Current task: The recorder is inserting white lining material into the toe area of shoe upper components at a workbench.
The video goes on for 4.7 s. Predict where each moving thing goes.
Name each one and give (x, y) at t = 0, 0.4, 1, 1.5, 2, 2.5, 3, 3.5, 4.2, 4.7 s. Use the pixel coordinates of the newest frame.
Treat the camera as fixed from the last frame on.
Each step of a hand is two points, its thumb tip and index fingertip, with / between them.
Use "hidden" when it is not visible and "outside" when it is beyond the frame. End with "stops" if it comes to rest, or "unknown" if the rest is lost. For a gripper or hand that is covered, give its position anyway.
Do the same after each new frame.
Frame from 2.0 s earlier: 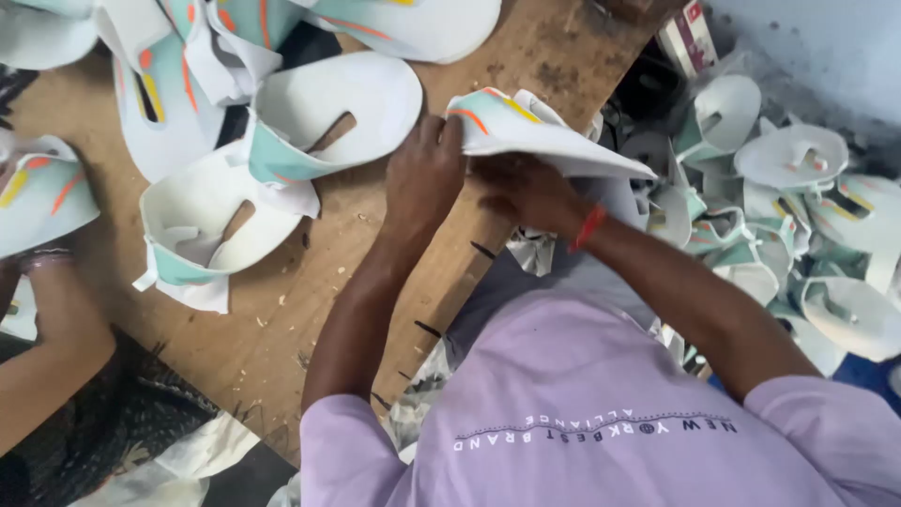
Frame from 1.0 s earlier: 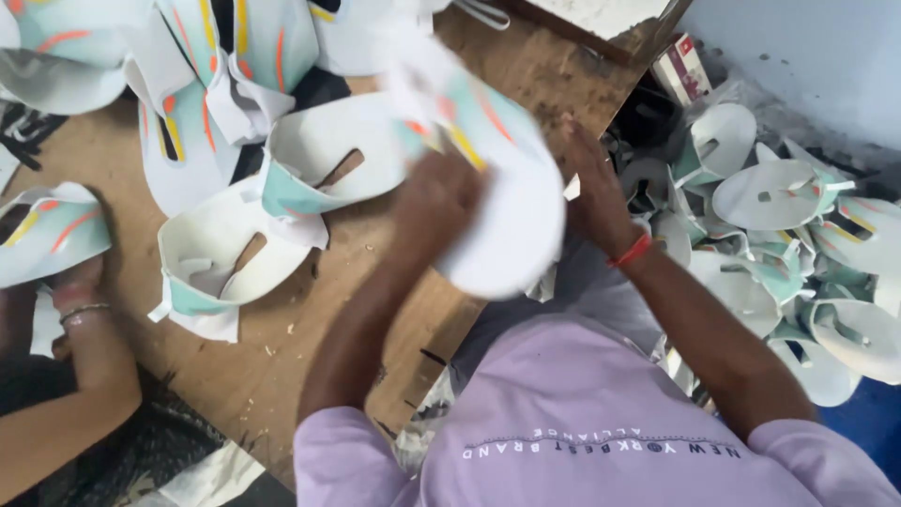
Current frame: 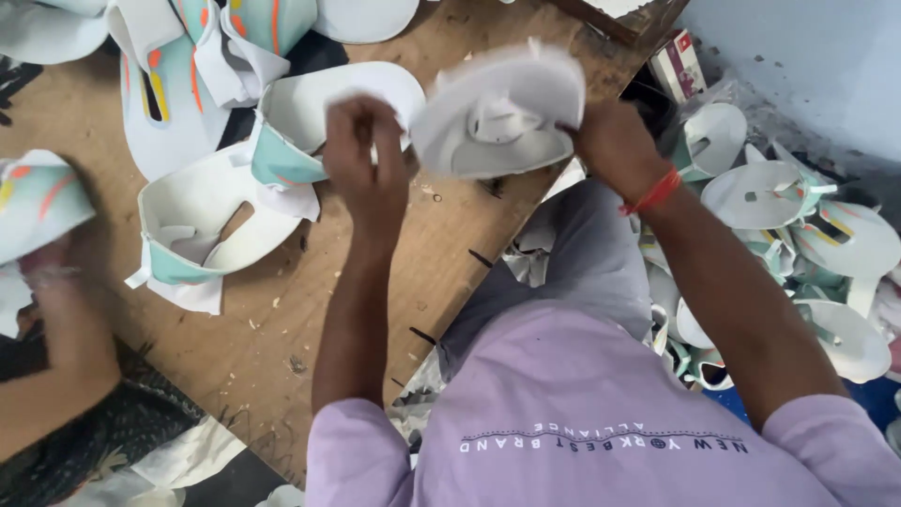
white and mint shoe upper: (498, 113) (431, 121) (448, 151) (536, 86) (540, 98) (544, 85) (554, 98) (532, 47) (554, 92) (550, 141)
left hand: (381, 114)/(383, 109) (467, 132)/(467, 106) (502, 172)/(501, 140) (508, 154)/(510, 128) (515, 141)/(510, 108) (523, 146)/(513, 112) (550, 164)/(532, 117) (559, 154)/(537, 112) (566, 155)/(546, 121) (570, 148)/(562, 130)
right hand: (559, 127)/(568, 120) (516, 129)/(524, 131) (498, 183)/(518, 192) (546, 124)/(538, 116) (551, 130)/(541, 111) (551, 114)/(548, 107) (543, 133)/(548, 112) (518, 107)/(516, 93) (541, 131)/(535, 117) (535, 147)/(530, 111)

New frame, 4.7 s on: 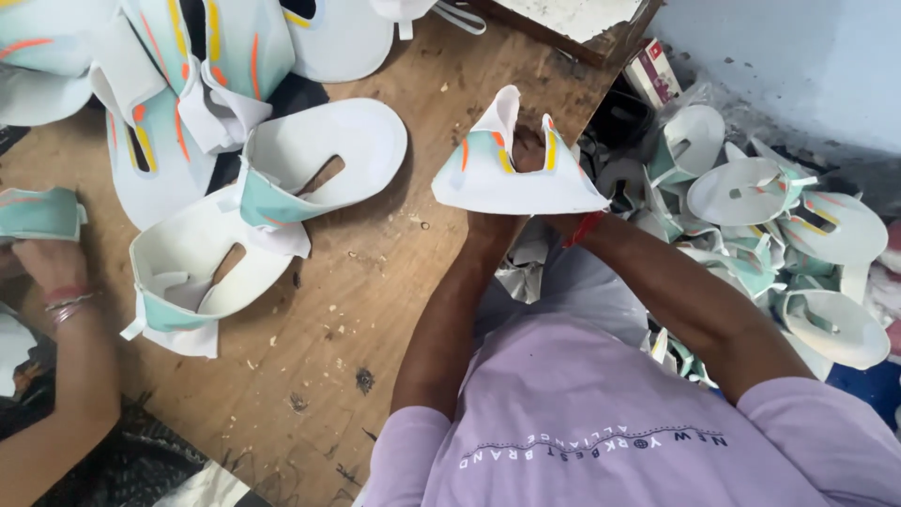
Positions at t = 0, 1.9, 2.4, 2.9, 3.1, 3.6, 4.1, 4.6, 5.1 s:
white and mint shoe upper: (518, 169) (490, 146) (523, 180) (523, 157) (514, 150) (448, 173) (455, 164) (462, 178) (470, 177)
left hand: (536, 175)/(527, 159) (482, 169)/(480, 161) (546, 186)/(536, 153) (516, 186)/(520, 162) (493, 170)/(496, 140) (461, 171)/(460, 156) (483, 162)/(480, 138) (480, 193)/(482, 157) (514, 237)/(507, 212)
right hand: (504, 176)/(496, 143) (508, 189)/(497, 158) (509, 182)/(503, 158) (523, 168)/(516, 138) (495, 209)/(491, 178) (497, 200)/(486, 165) (503, 169)/(497, 150) (497, 227)/(496, 176) (488, 214)/(479, 196)

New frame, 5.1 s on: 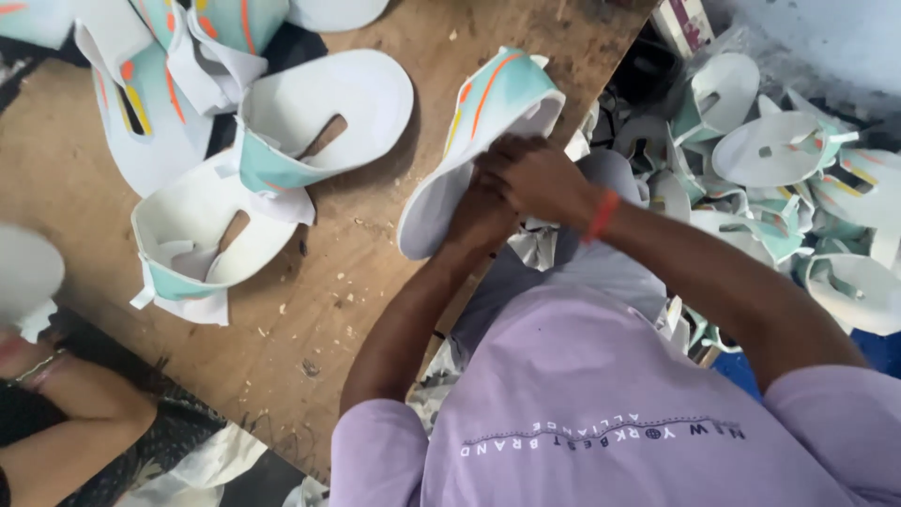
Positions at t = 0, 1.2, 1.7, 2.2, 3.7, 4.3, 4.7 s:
white and mint shoe upper: (479, 138) (532, 109) (540, 104) (529, 121) hidden (790, 181) (790, 181)
white and mint shoe upper: (321, 121) (321, 121) (321, 121) (321, 121) (311, 127) (516, 204) (510, 215)
left hand: (525, 203)/(518, 175) (474, 135)/(477, 105) (481, 151)/(488, 116) (518, 180)/(499, 132) (240, 147)/(218, 168) (372, 180)/(375, 163) (465, 146)/(424, 86)
right hand: (497, 178)/(488, 158) (497, 117)/(483, 89) (505, 118)/(503, 97) (522, 185)/(508, 174) (523, 214)/(513, 211) (546, 167)/(535, 113) (538, 182)/(514, 138)

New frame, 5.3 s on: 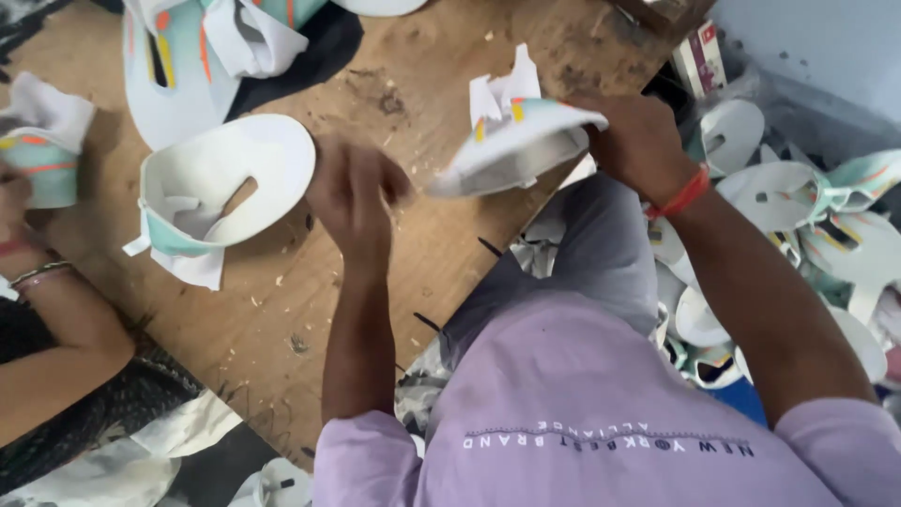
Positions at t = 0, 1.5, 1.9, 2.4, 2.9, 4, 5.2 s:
white and mint shoe upper: (518, 138) (546, 71) (547, 91) (555, 57) (563, 40) (545, 111) (517, 125)
left hand: (374, 152)/(400, 171) (506, 118)/(501, 106) (526, 140)/(527, 101) (545, 140)/(527, 103) (547, 137)/(531, 97) (539, 155)/(536, 127) (504, 129)/(504, 115)
right hand: (579, 124)/(563, 96) (555, 101)/(544, 87) (546, 111)/(538, 92) (518, 92)/(509, 80) (533, 102)/(538, 83) (538, 134)/(526, 108) (530, 142)/(512, 114)

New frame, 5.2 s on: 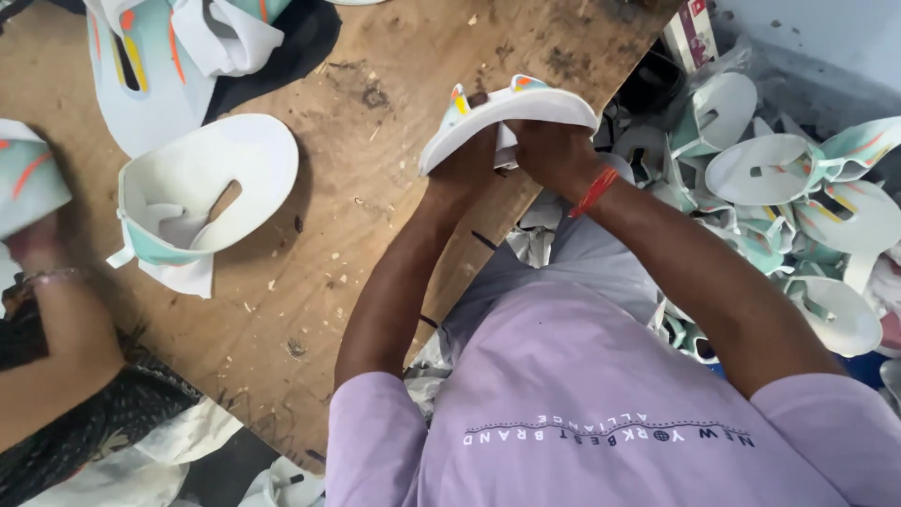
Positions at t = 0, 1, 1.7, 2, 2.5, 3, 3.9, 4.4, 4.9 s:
white and mint shoe upper: (507, 120) (521, 137) (531, 111) (486, 97) (446, 126) (448, 128) (466, 115) (471, 121) (475, 126)
left hand: (493, 125)/(493, 111) (510, 137)/(510, 103) (529, 128)/(538, 101) (502, 107)/(506, 85) (472, 118)/(474, 102) (467, 120)/(466, 103) (500, 130)/(500, 96) (502, 144)/(481, 99) (534, 188)/(526, 143)
right hand: (520, 137)/(501, 109) (540, 108)/(515, 85) (506, 148)/(499, 107) (501, 163)/(488, 119) (518, 156)/(487, 110) (504, 159)/(489, 102) (539, 132)/(524, 107) (514, 162)/(506, 122) (520, 137)/(512, 109)

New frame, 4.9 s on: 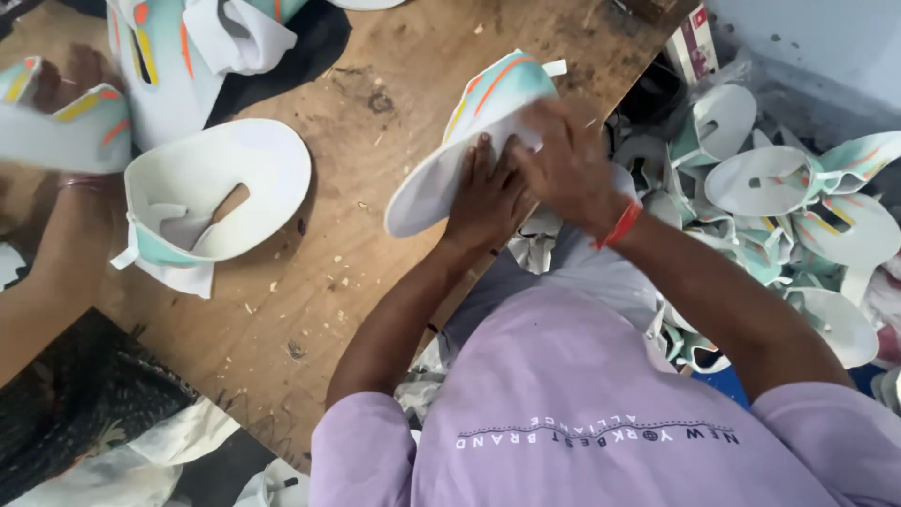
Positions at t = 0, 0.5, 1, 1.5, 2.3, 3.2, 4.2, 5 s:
white and mint shoe upper: (472, 138) (509, 114) (558, 109) (560, 115) (559, 115) (556, 136) (542, 127) (743, 154)
left hand: (529, 199)/(522, 155) (508, 154)/(475, 90) (511, 158)/(488, 87) (486, 124)/(500, 100) (497, 131)/(513, 105) (527, 195)/(515, 129) (478, 144)/(493, 93) outside
right hand: (514, 150)/(507, 123) (513, 193)/(502, 186) (512, 110)/(493, 98) (501, 124)/(496, 97) (506, 114)/(512, 91) (544, 192)/(520, 164) (491, 201)/(478, 176) (483, 197)/(492, 196)

